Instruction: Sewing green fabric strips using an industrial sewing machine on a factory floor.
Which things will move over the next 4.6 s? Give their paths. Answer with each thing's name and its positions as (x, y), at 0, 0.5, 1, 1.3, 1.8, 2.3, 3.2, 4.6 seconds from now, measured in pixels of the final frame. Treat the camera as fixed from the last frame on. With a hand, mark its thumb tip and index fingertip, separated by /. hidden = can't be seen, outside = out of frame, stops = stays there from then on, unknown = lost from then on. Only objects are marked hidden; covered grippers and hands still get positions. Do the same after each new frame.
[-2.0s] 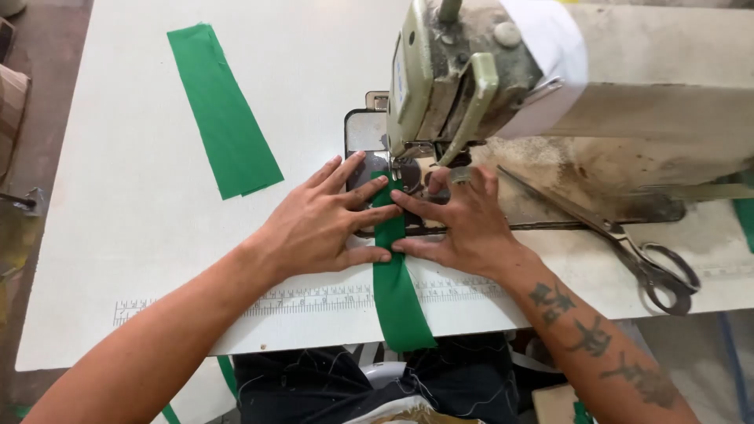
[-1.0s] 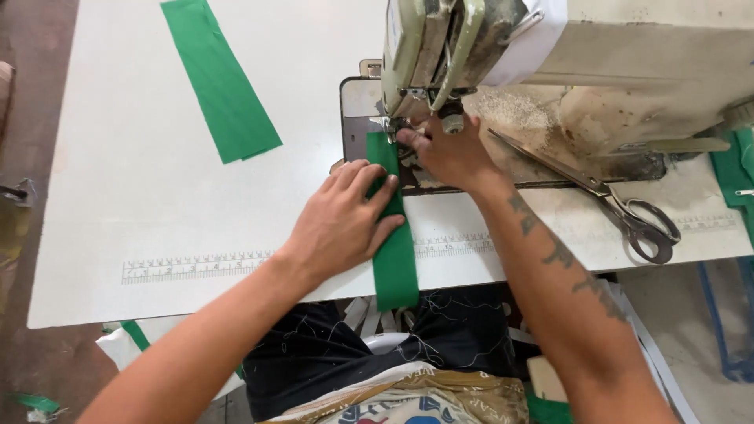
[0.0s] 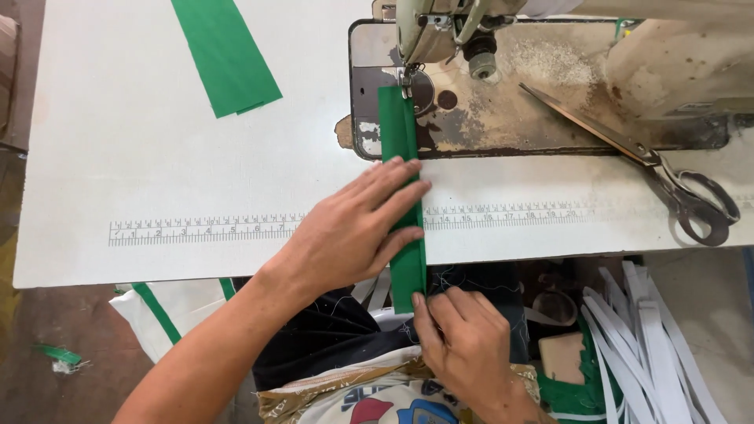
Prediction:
green fabric strip: (403, 200) (403, 200) (401, 199) (398, 189) (396, 149) (393, 110) (397, 104) (394, 37)
left hand: (424, 234)/(431, 183) (414, 251)/(427, 201) (407, 169)/(411, 129) (400, 172)/(405, 127) (401, 86)/(410, 38) (389, 77)/(383, 23) (408, 189)/(424, 147) outside
right hand: (415, 299)/(432, 325) (441, 231)/(458, 202) (411, 245)/(408, 183) (410, 281)/(402, 199) (402, 226)/(396, 159) (393, 243)/(390, 156) (424, 262)/(423, 179) (409, 184)/(402, 127)

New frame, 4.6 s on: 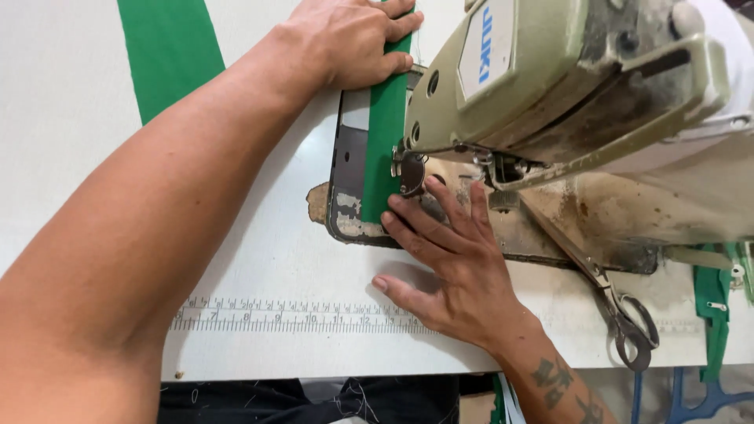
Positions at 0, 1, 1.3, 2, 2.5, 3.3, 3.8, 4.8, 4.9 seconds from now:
green fabric strip: (167, 49) (167, 49) (146, 12) (129, 15) outside (432, 343) (409, 338) (349, 325) (350, 327)
left hand: (415, 61)/(422, 8) outside (196, 133)/(181, 119) (137, 91)/(125, 81) outside (462, 274)/(465, 285) (166, 209)/(179, 220) (352, 240)/(364, 239) (356, 244)/(363, 241)
right hand: (377, 277)/(383, 219) (570, 345)/(573, 302) (514, 299)/(523, 280) (499, 308)/(509, 291) outside/(395, 294) (422, 410)/(426, 409) outside/(187, 381) (339, 396)/(366, 371) (340, 396)/(365, 371)

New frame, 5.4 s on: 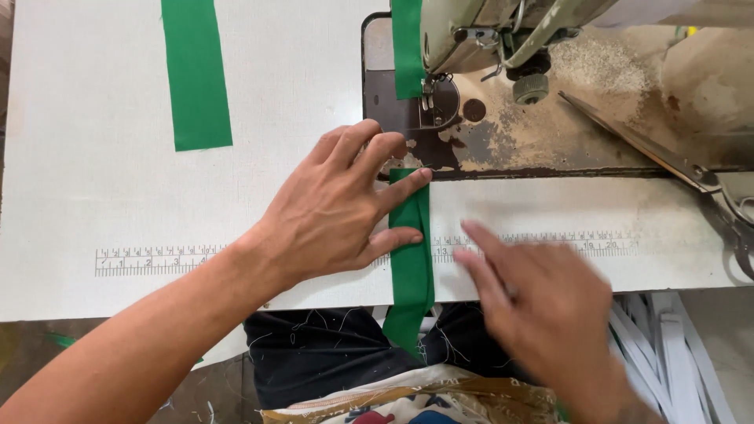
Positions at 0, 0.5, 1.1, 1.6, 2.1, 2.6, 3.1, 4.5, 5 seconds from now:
green fabric strip: (411, 259) (411, 256) (411, 249) (419, 207) (418, 202) (417, 204) (419, 209) (415, 209) (412, 158)
left hand: (424, 242)/(425, 168) (421, 239)/(418, 171) (422, 269)/(426, 206) (424, 202)/(428, 140) (421, 200)/(425, 134) (418, 200)/(423, 129) (421, 222)/(431, 185) (420, 306)/(435, 218) (414, 250)/(407, 184)
right hand: (457, 264)/(466, 233) (422, 254)/(425, 186) (421, 256)/(427, 167) (431, 196)/(431, 104) (431, 193)/(432, 107) (429, 184)/(425, 114) (421, 304)/(450, 333) (421, 284)/(425, 218) (423, 228)/(421, 173)

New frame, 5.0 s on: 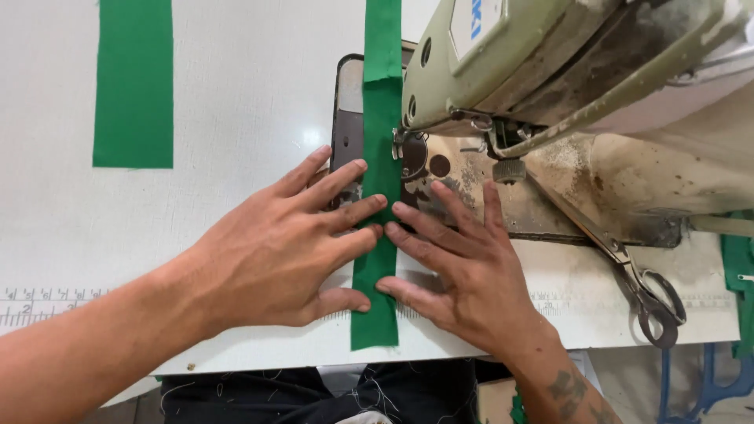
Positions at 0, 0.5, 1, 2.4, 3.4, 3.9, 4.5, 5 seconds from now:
green fabric strip: (378, 212) (384, 187) (391, 188) (392, 198) (378, 123) (378, 54) (388, 51) (388, 51)
green fabric strip: (134, 65) (134, 65) (134, 65) (134, 65) (134, 65) (134, 65) (130, 64) (336, 289)
left hand: (374, 314)/(370, 238) (370, 294)/(391, 250) (384, 303)/(395, 256) (384, 290)/(406, 238) (407, 57)/(401, 23) unknown
right hand: (381, 284)/(387, 229) (369, 350)/(381, 284) (365, 371)/(386, 290) (378, 386)/(389, 303) (372, 294)/(383, 234) (373, 241)/(388, 176) (420, 214)/(447, 163) (368, 369)/(370, 328)

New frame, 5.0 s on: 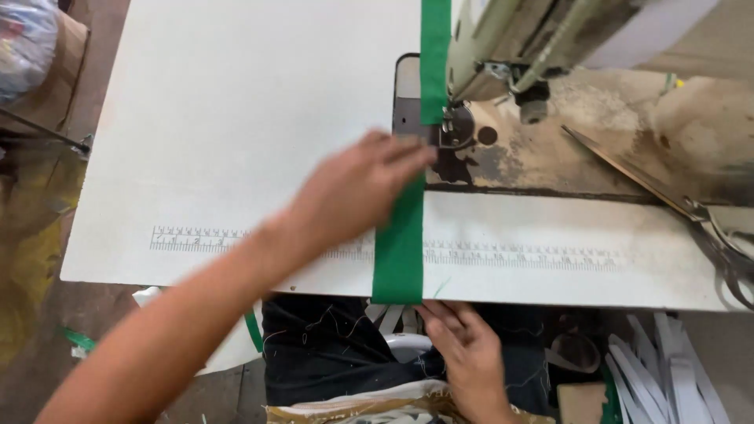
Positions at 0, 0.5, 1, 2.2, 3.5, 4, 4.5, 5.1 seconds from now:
green fabric strip: (401, 230) (443, 250) (439, 253) (437, 226) (443, 209) (441, 192) stops
left hand: (370, 172)/(436, 155) (440, 145)/(440, 149) (443, 162)/(434, 161) (413, 167)/(446, 162) (438, 221)/(445, 177) (435, 188)/(448, 151) stops
right hand: (432, 321)/(434, 292) (459, 347)/(474, 313) (454, 344)/(452, 345) (499, 253)/(502, 227) (448, 223)/(449, 162) (449, 194)/(447, 132) stops

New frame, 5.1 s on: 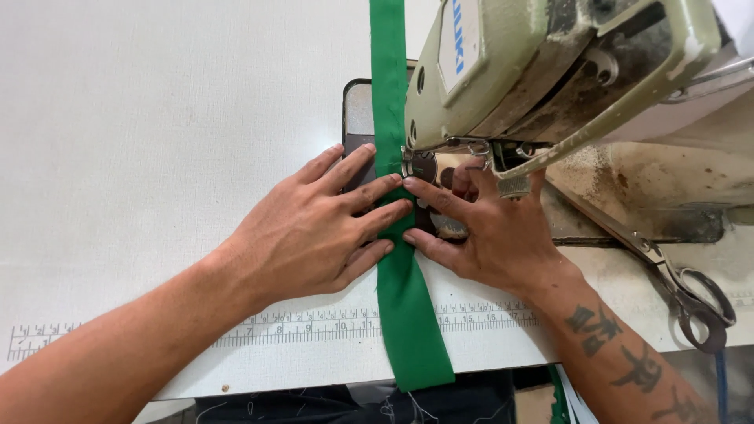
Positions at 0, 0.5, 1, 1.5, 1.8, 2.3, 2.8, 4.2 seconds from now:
green fabric strip: (402, 277) (397, 277) (397, 279) (396, 285) (398, 281) (397, 295) (398, 282) (394, 192)
left hand: (395, 252)/(410, 202) (392, 251)/(410, 198) (391, 250)/(408, 199) (404, 335)/(427, 282) (401, 342)/(420, 290) (399, 352)/(421, 297) (402, 356)/(406, 284) (378, 319)/(397, 289)
right hand: (410, 240)/(407, 179) (408, 234)/(401, 184) (391, 308)/(434, 298) (401, 387)/(423, 420) (406, 386)/(430, 419) (404, 331)/(407, 269) (405, 330)/(401, 277) (396, 359)/(410, 292)

